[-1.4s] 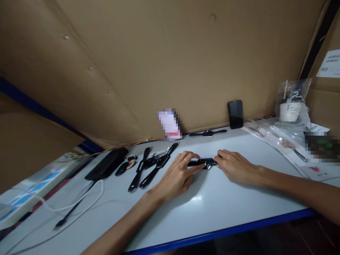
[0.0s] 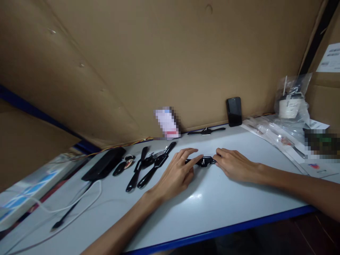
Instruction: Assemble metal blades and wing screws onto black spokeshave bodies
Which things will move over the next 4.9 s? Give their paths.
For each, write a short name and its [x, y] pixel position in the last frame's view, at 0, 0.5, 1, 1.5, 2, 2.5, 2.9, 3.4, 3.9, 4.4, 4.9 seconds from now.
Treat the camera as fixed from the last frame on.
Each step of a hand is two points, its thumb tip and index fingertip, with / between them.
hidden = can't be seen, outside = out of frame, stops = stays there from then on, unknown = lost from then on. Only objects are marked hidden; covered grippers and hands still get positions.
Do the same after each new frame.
black spokeshave body: [206, 161] [205, 161] [206, 162] [206, 161] [206, 162] [206, 162] [206, 162] [206, 163] [208, 162] [207, 156] [199, 156]
flat metal blade: hidden hidden hidden hidden hidden hidden hidden hidden hidden [208, 161] [188, 160]
black cap plate: hidden hidden hidden hidden hidden hidden hidden hidden hidden [202, 168] [182, 170]
left hand: [188, 168]/[205, 157] [189, 171]/[208, 162] [188, 171]/[206, 165] [188, 167]/[203, 159] [190, 169]/[206, 159] [194, 169]/[206, 163] [198, 167]/[203, 164] [202, 166]/[204, 165] [201, 174]/[208, 168] [205, 178]/[213, 171] [184, 160]/[187, 158]
right hand: [222, 161]/[217, 163] [221, 162]/[217, 163] [221, 162]/[216, 164] [221, 162]/[217, 165] [221, 162]/[217, 164] [222, 162]/[217, 164] [220, 163]/[217, 164] [220, 163]/[216, 166] [220, 163]/[216, 165] [221, 155]/[221, 157] [214, 151]/[212, 151]

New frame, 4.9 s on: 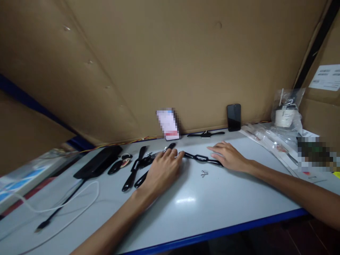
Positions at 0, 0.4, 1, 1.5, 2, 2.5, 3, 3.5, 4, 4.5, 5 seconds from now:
black spokeshave body: [201, 158] [202, 164] [197, 170] [160, 180] [161, 172] stops
black spokeshave body: [206, 135] [206, 135] [219, 138] [221, 152] [217, 162] [213, 162] [204, 174] [203, 175] [206, 184] [204, 167] [206, 165]
flat metal blade: [189, 161] [175, 160] hidden hidden hidden hidden hidden hidden hidden hidden hidden
black cap plate: [183, 171] [168, 172] hidden hidden hidden hidden hidden hidden hidden hidden hidden
left hand: [185, 161]/[187, 159] [207, 176]/[213, 161] [192, 171]/[201, 172] [177, 161]/[177, 163] [199, 181]/[213, 178] [198, 171]/[207, 165] [199, 178]/[205, 174] [198, 177]/[205, 176] [208, 184]/[202, 190] [193, 168]/[202, 161] [195, 173]/[204, 163]
right hand: [214, 154]/[211, 154] [218, 143]/[218, 133] [231, 144]/[228, 144] [239, 148]/[227, 149] [224, 152]/[216, 149] [223, 160]/[221, 163] [210, 179]/[205, 161] [211, 181]/[205, 160] [210, 181]/[203, 164] [210, 174]/[207, 156] [211, 170]/[209, 155]

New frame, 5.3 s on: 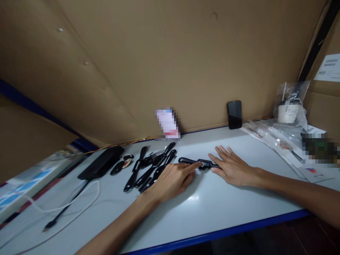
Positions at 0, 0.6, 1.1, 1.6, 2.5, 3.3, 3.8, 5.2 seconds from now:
left hand: [193, 171]/[203, 163] [189, 171]/[203, 160] [191, 174]/[203, 171] [191, 173]/[204, 164] [190, 170]/[202, 160] [193, 174]/[205, 166] [192, 171]/[204, 164] [194, 171]/[203, 154]

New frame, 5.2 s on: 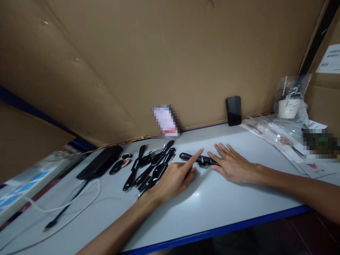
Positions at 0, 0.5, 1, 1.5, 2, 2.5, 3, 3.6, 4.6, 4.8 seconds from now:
left hand: [194, 169]/[202, 152] [197, 169]/[199, 165] [195, 166]/[203, 158] [195, 169]/[200, 168] [198, 167]/[200, 164] [199, 165]/[200, 166] [202, 163]/[205, 164] [198, 164]/[205, 159] [201, 163]/[200, 167] [201, 163]/[200, 167]

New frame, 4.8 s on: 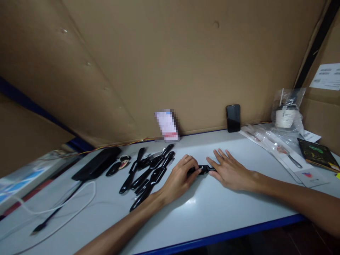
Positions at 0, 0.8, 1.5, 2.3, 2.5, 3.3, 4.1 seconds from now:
left hand: [200, 168]/[198, 172] [199, 169]/[202, 172] [201, 170]/[200, 174] [194, 167]/[202, 166] [200, 175]/[205, 171] [175, 154]/[177, 155] [193, 168]/[199, 150]

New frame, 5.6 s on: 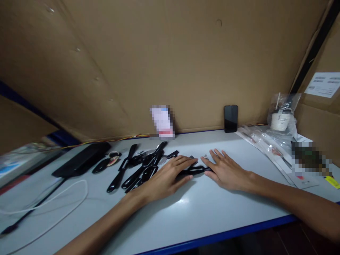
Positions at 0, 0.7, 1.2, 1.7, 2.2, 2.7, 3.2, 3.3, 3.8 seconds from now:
black spokeshave body: [197, 170] [197, 172] [203, 188] [203, 191] [196, 193] [195, 192] [198, 186] stops
flat metal blade: [191, 158] [192, 158] [192, 158] [192, 158] [192, 158] [203, 154] [219, 158] [222, 157] [227, 162]
left hand: [192, 175]/[198, 159] [191, 174]/[193, 171] [191, 174]/[198, 165] [193, 197]/[212, 190] [202, 194]/[206, 177] [190, 197]/[201, 182] [195, 191]/[202, 181] [194, 190]/[203, 182] [192, 190]/[201, 179]
right hand: [205, 173]/[202, 157] [204, 173]/[202, 156] [209, 159]/[209, 144] [214, 151]/[214, 149] [209, 151]/[206, 147] [206, 160]/[200, 158] [226, 160]/[210, 163] [226, 160]/[214, 166] [229, 164]/[224, 161]

